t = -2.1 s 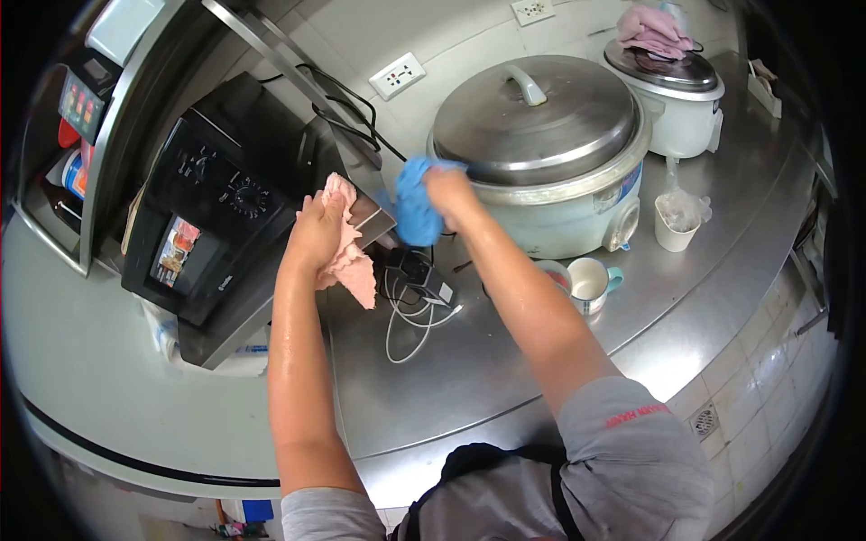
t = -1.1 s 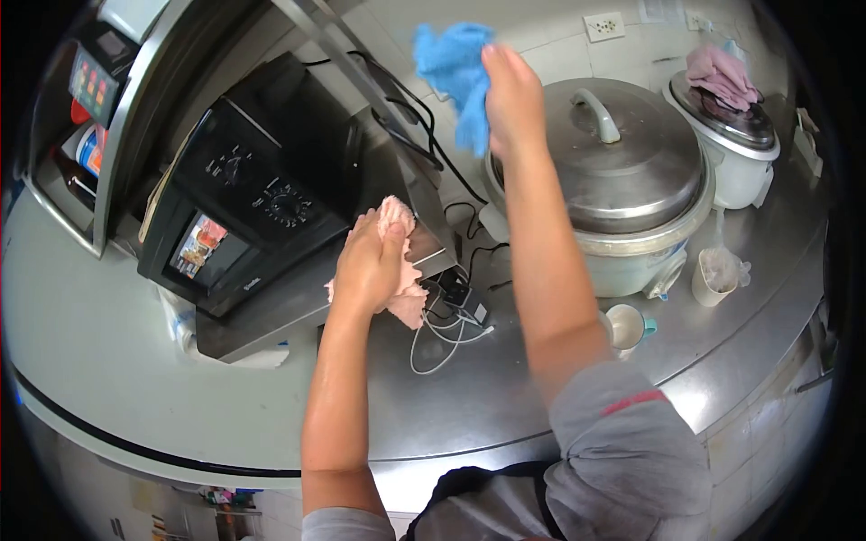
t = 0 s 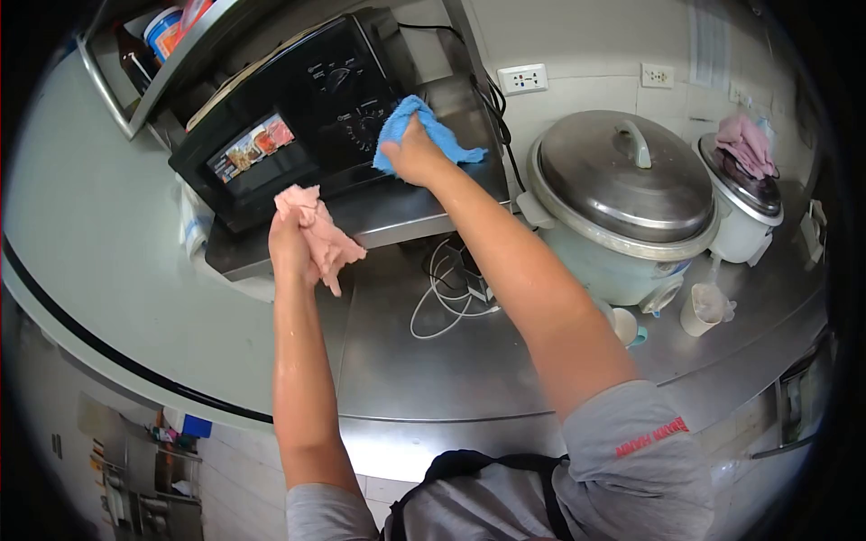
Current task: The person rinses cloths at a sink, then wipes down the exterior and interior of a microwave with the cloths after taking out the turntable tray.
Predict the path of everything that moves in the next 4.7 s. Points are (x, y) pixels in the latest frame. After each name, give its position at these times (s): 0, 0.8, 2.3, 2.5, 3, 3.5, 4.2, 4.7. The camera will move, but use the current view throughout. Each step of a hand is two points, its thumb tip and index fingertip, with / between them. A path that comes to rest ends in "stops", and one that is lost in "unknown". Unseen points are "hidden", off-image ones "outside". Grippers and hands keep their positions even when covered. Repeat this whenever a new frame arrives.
blue cloth: (422, 131) (420, 147) (200, 187) (232, 208) (224, 229) (214, 224) (228, 235) (167, 320)
peach-pink cloth: (319, 235) (181, 282) (129, 339) (129, 339) (129, 339) (130, 338) (128, 339) (120, 345)
black microwave door: (257, 149) (199, 244) (153, 279) (156, 279) (156, 279) (158, 280) (155, 277) (154, 270)
left hand: (297, 207)/(307, 196) (193, 270)/(163, 258) (136, 337)/(121, 326) (136, 335)/(122, 328) (136, 336)/(127, 328) (136, 335)/(127, 329) (132, 336)/(128, 331) (124, 339)/(125, 333)
right hand: (382, 140)/(417, 107) (412, 147)/(402, 128) (188, 207)/(195, 181) (214, 227)/(222, 210) (205, 242)/(211, 226) (208, 235)/(219, 229) (198, 230)/(209, 226) (169, 336)/(158, 325)

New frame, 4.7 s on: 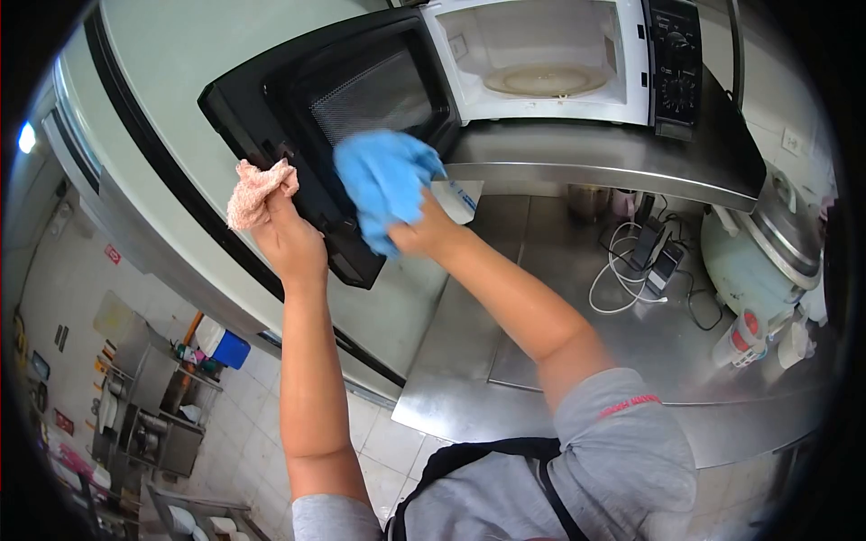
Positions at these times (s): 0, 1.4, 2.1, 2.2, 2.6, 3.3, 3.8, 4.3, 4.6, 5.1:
blue cloth: (383, 180) (414, 204) (657, 149) (659, 148) (601, 121) (573, 104) (580, 100) (605, 109) (714, 195) (672, 369)
peach-pink cloth: (258, 191) (267, 209) (522, 137) (506, 130) (501, 116) (518, 104) (531, 104) (520, 155) (510, 341) (533, 416)
glass turntable tray: (544, 81) (544, 81) (544, 81) (544, 81) (544, 81) (543, 78) (533, 72) (522, 80) (569, 146) (618, 348)
turntable roller ring: hidden hidden hidden hidden hidden hidden hidden (537, 117) (540, 283) (630, 377)
left hand: (277, 182)/(283, 172) (289, 203)/(292, 184) (514, 90)/(524, 93) (501, 87)/(512, 91) (510, 73)/(513, 82) (531, 55)/(534, 69) (562, 88)/(552, 100) (524, 155)/(512, 146) (520, 336)/(507, 330) (548, 406)/(546, 409)
right hand: (374, 207)/(358, 183) (405, 177)/(405, 176) (637, 132)/(633, 123) (638, 130)/(634, 118) (601, 116)/(600, 108) (581, 83)/(578, 77) (585, 80)/(583, 74) (602, 98)/(597, 88) (696, 178)/(696, 153) (668, 374)/(666, 367)

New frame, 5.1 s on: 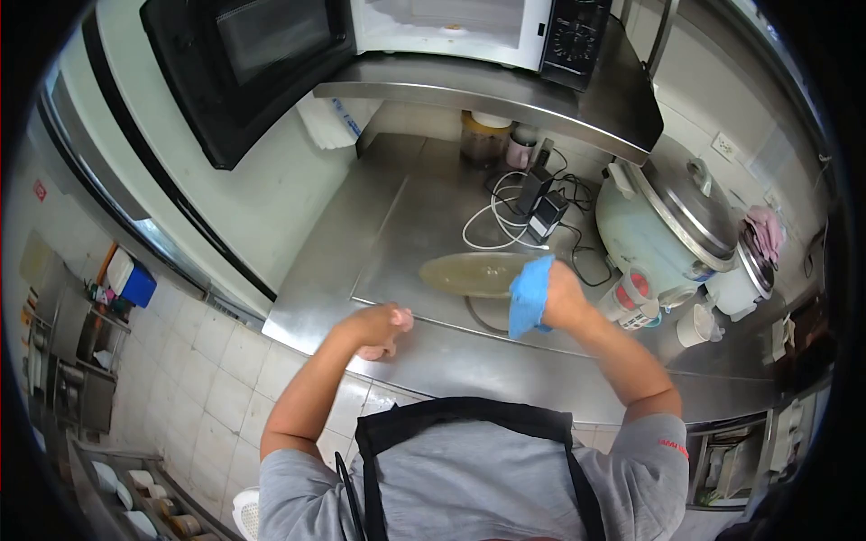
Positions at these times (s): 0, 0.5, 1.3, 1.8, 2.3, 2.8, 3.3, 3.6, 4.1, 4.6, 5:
blue cloth: (530, 295) (536, 329) (459, 53) (452, 57) (448, 2) (393, 42) (466, 54) (395, 44) (464, 38) (386, 45) outside
peach-pink cloth: (388, 333) (362, 82) (373, 39) (347, 51) (338, 54) (340, 62) stops
glass turntable tray: (480, 275) (491, 300) stops
turntable roller ring: (498, 311) (561, 363) (561, 363) (561, 363) (561, 363) hidden hidden hidden hidden hidden hidden
left hand: (403, 323)/(403, 327) (328, 44)/(348, 51) (414, 45)/(415, 39) (393, 58)/(391, 53) (381, 60)/(379, 38) (376, 65)/(377, 43) (375, 57)/(375, 47) (383, 67)/(375, 45) (381, 65)/(378, 48) (387, 66)/(375, 43) (375, 62)/(376, 48)
right hand: (525, 300)/(522, 291) (526, 323)/(525, 315) (474, 57)/(468, 44) (471, 73)/(466, 52) outside (377, 36)/(395, 26) (439, 59)/(456, 51) (386, 43)/(393, 43) (441, 39)/(449, 43) (368, 35)/(376, 45) outside

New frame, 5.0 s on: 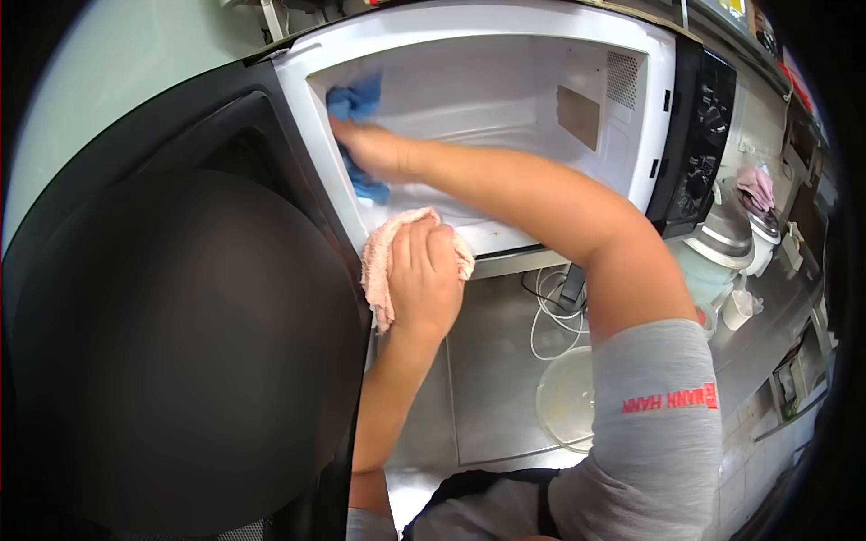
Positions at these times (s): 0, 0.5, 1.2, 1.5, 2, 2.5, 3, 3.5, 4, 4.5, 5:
blue cloth: (357, 133) (352, 105) (520, 52) (398, 94) (518, 78) (476, 65) (549, 64) (478, 122) (477, 188) (473, 146) (497, 232)
left hand: (444, 248)/(445, 231) (444, 244)/(445, 231) (440, 236)/(442, 233) (444, 241)/(444, 231) (445, 243)/(447, 230) (445, 246)/(447, 231) (449, 245)/(447, 235) (465, 245)/(451, 230) (460, 242)/(448, 230) (449, 241)/(447, 235) (468, 247)/(453, 227)
right hand: (333, 109)/(332, 126) (335, 102)/(339, 91) (499, 61)/(508, 55) (427, 111)/(409, 107) (497, 77)/(503, 71) outside (516, 72)/(517, 53) (460, 142)/(468, 137) (439, 137)/(440, 137) (451, 142)/(449, 124) (482, 212)/(478, 195)

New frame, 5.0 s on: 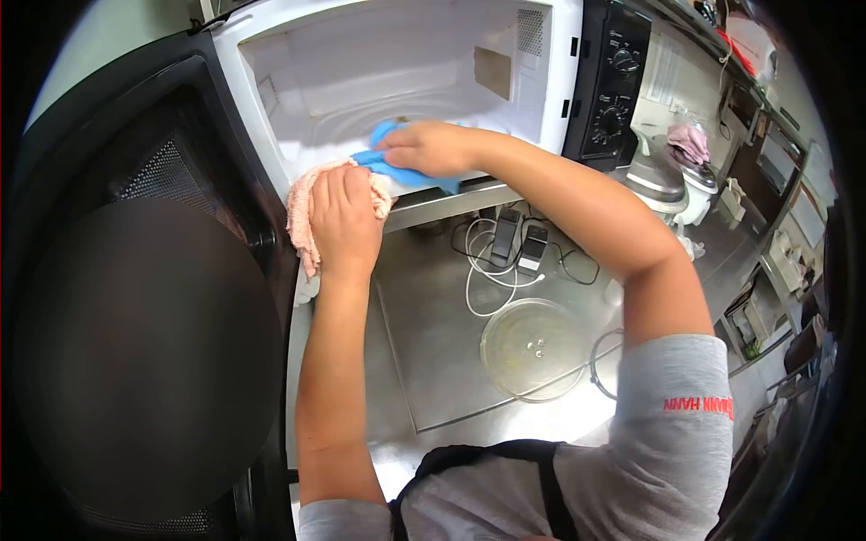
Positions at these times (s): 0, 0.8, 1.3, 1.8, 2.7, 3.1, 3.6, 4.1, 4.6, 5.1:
blue cloth: (399, 160) (551, 65) (520, 76) (351, 107) (588, 301) (605, 313) stops
peach-pink cloth: (319, 206) (320, 207) (320, 206) (322, 203) (476, 320) (578, 338) (622, 187) (572, 151) (563, 132) (593, 52)
black microwave door: (149, 189) (149, 189) (149, 189) (149, 189) (149, 189) (149, 189) (149, 189) (136, 275) (154, 242) (153, 237)
left hand: (384, 194)/(365, 172) (385, 197)/(366, 172) (387, 196)/(367, 174) (394, 194)/(368, 172) (428, 284)/(447, 276) (495, 298)/(493, 296) (252, 476)/(217, 456) (247, 494)/(204, 456) (274, 421)/(236, 396) (411, 259)/(396, 242)
right hand: (393, 157)/(390, 146) (524, 76)/(538, 48) (496, 112)/(493, 96) (339, 123)/(355, 113) (604, 287)/(594, 260) (588, 323)/(576, 308) (628, 170)/(630, 155) (564, 131)/(581, 119) (565, 110)/(571, 105) (599, 28)/(596, 20)

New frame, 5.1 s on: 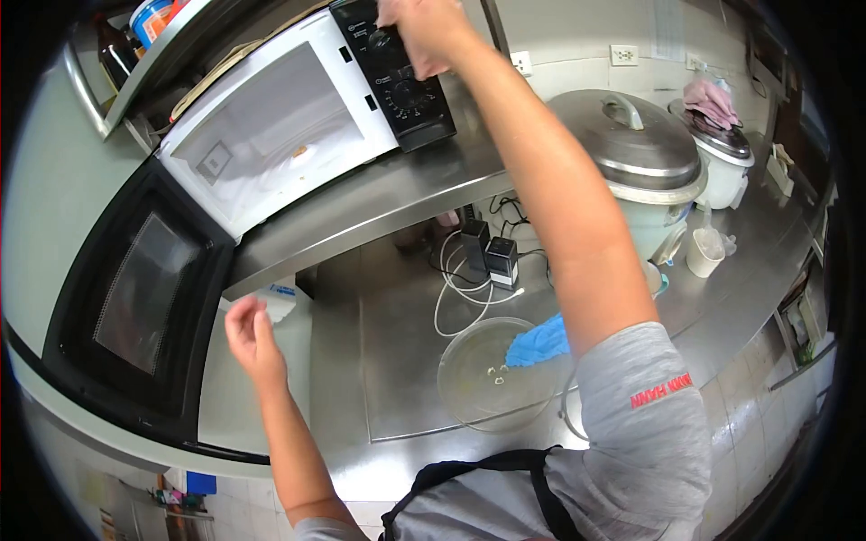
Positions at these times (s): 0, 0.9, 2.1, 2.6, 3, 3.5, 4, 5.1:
peach-pink cloth: (413, 34) (400, 158) (177, 157) (328, 184) (338, 40) (510, 193) (619, 373) (451, 65)
turntable roller ring: (578, 406) (578, 406) (578, 406) (578, 406) (578, 406) (578, 406) (591, 400) (281, 133)
left hand: (258, 314)/(249, 301) (255, 384)/(252, 378) (164, 433)/(149, 412) (161, 422)/(147, 407) (160, 426)/(144, 411) (423, 376)/(422, 367) (568, 436)/(570, 430) (275, 144)/(269, 147)
right hand: (403, 0)/outside (351, 172)/(357, 167) (173, 182)/(160, 166) (333, 179)/(333, 173) (348, 14)/outside (506, 140)/(517, 142) (634, 365)/(633, 361) (430, 2)/outside

